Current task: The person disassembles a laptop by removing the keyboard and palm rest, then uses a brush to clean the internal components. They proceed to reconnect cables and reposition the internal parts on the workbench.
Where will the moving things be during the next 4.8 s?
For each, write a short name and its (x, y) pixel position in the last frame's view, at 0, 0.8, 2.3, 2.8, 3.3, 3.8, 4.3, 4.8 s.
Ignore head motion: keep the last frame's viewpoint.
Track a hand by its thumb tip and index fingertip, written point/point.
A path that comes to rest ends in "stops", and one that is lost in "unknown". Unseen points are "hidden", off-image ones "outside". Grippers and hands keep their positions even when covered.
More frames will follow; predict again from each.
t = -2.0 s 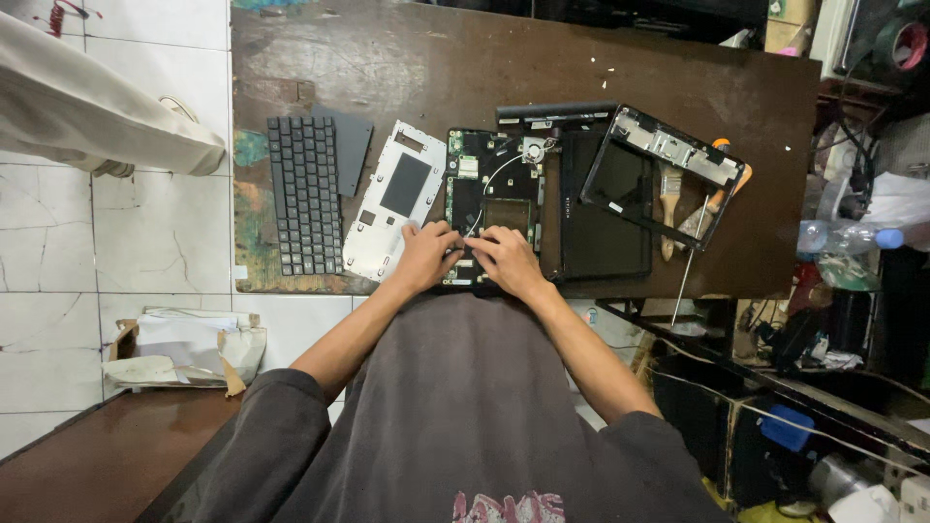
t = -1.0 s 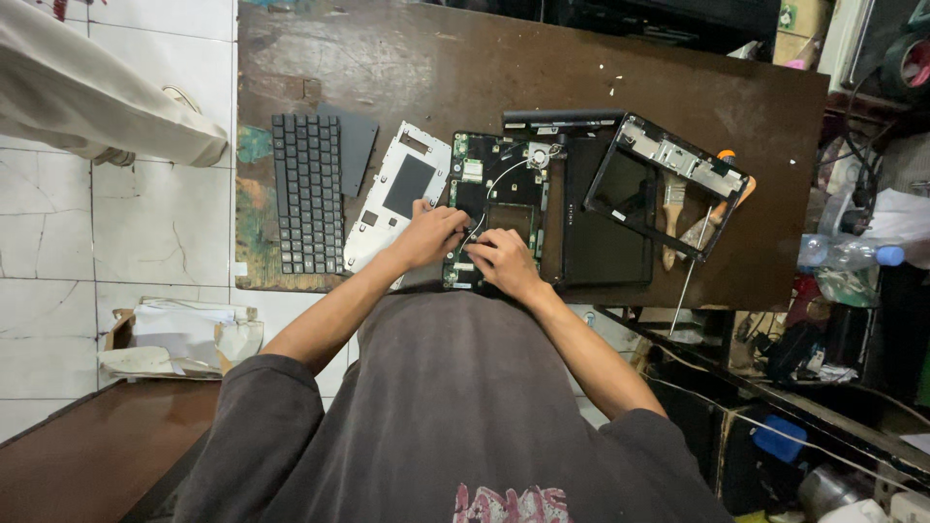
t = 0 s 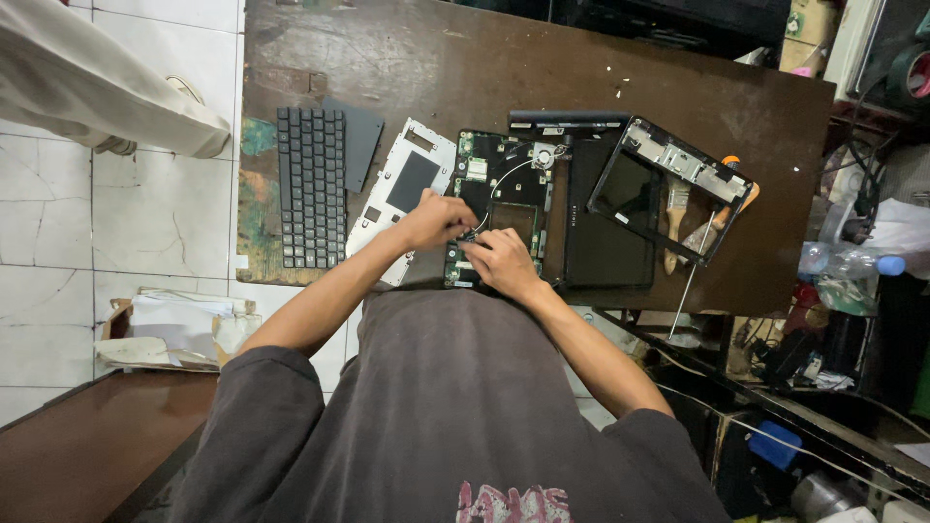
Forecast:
left hand: (471, 238)/(474, 237) (448, 257)/(452, 256) (448, 258)/(454, 247) (448, 258)/(456, 241) (446, 260)/(460, 246) (448, 264)/(464, 252) stops
right hand: (468, 261)/(465, 257) (475, 261)/(470, 250) (462, 254)/(462, 251) (459, 249)/(462, 245) (467, 263)/(465, 253) (468, 263)/(465, 245) (492, 212)/(510, 172) (472, 248)/(472, 241)

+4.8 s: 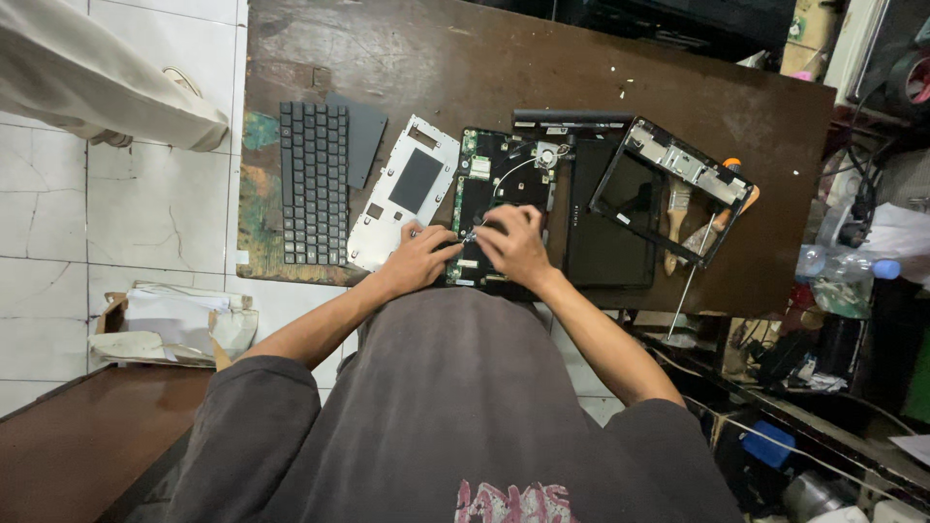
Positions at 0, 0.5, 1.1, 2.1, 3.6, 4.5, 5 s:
left hand: (445, 263)/(465, 253) (452, 256)/(472, 243) (465, 245)/(474, 243) (455, 258)/(478, 240) (471, 195)/(486, 166) (496, 164)/(508, 147) (507, 164)/(510, 147)
right hand: (475, 247)/(475, 240) (479, 260)/(474, 247) (475, 266)/(473, 249) (473, 254)/(478, 227) (499, 190)/(497, 167) (526, 159)/(523, 136) (514, 164)/(516, 150)

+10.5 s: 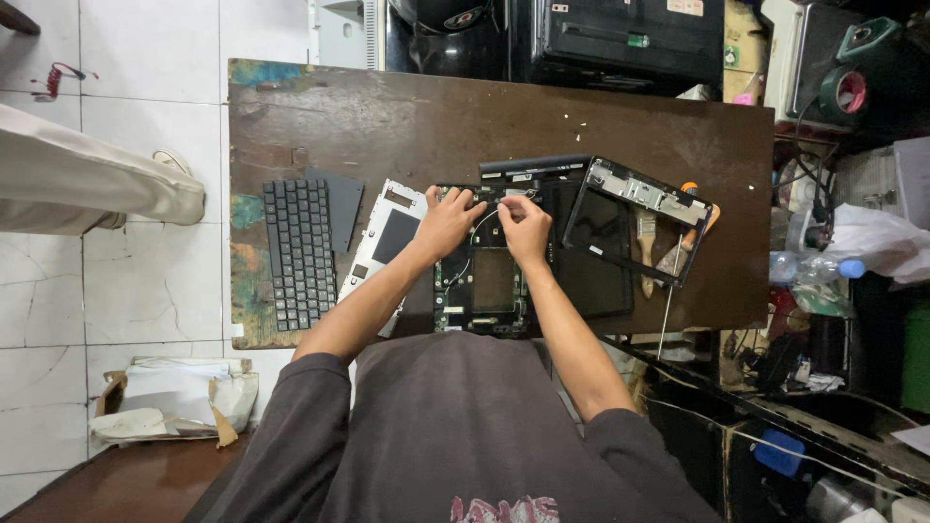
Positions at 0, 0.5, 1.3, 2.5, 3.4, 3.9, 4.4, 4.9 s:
right hand: (499, 210)/(501, 204) (532, 202)/(535, 192) (497, 199)/(500, 184) (490, 205)/(487, 201) (488, 204)/(493, 200) (484, 230)/(492, 206) (483, 236)/(492, 208) (485, 240)/(495, 214)

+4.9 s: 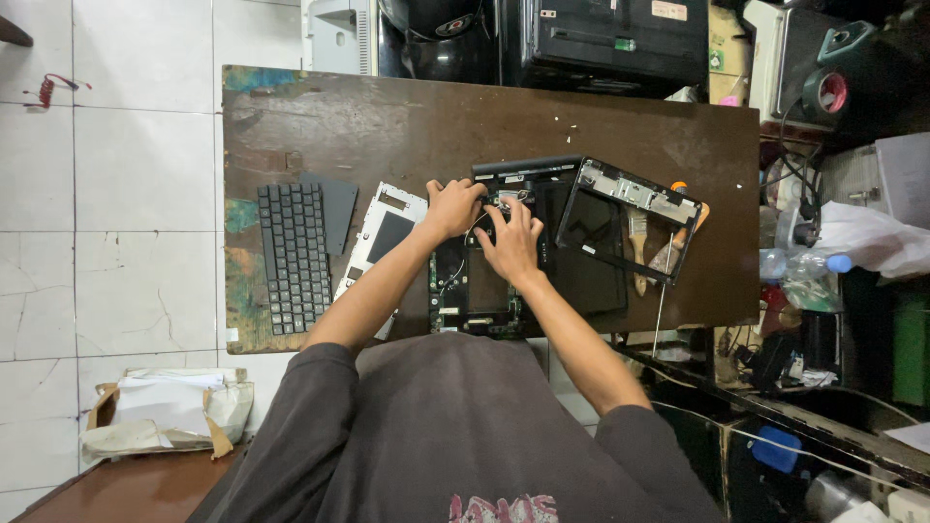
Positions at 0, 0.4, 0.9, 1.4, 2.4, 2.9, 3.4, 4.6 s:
left hand: (483, 210)/(488, 201) (469, 211)/(477, 195) (432, 240)/(436, 215) (444, 229)/(440, 225) (443, 229)/(444, 222) (443, 232)/(441, 225) (441, 228)/(442, 222) (439, 219)/(447, 201)
right hand: (478, 241)/(487, 215) (495, 282)/(505, 263) (494, 302)/(503, 287) (494, 325)/(503, 310) (498, 309)/(508, 293) (497, 299)/(506, 284) (495, 296)/(505, 280) (443, 251)/(447, 226)

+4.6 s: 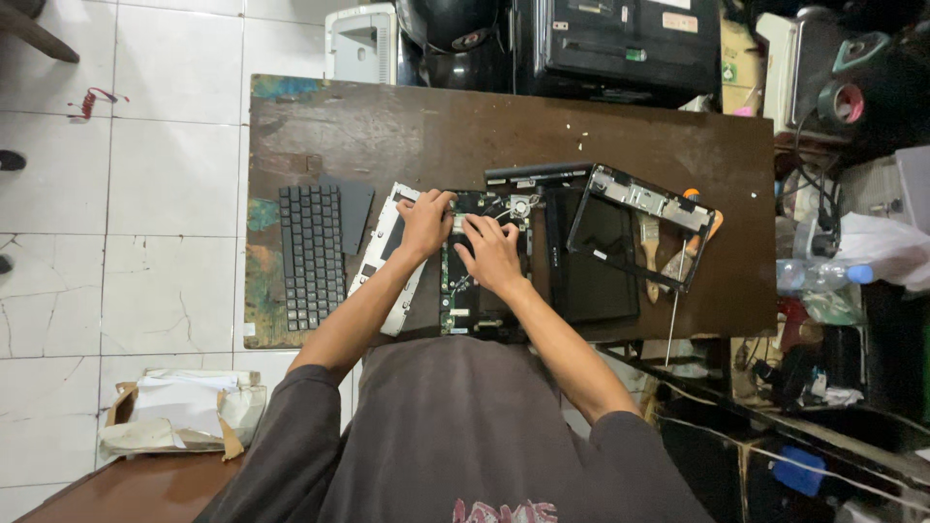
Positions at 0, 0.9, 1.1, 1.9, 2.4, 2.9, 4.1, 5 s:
silver palm rest with touchpad: (384, 251) (384, 251) (384, 251) (383, 254) (395, 263) (400, 265) (400, 265) (396, 254)
left hand: (452, 222)/(461, 204) (454, 220)/(447, 211) (455, 212)/(448, 209) (449, 207)/(443, 199) (450, 211)/(444, 197) (450, 221)/(446, 198) (448, 218)/(439, 188) (416, 266)/(401, 235)
right hand: (455, 252)/(460, 228) (458, 240)/(462, 222) (458, 240)/(464, 221) (455, 238)/(458, 215) (456, 240)/(459, 219) (463, 241)/(464, 222) (447, 238)/(446, 214) (515, 293)/(521, 276)

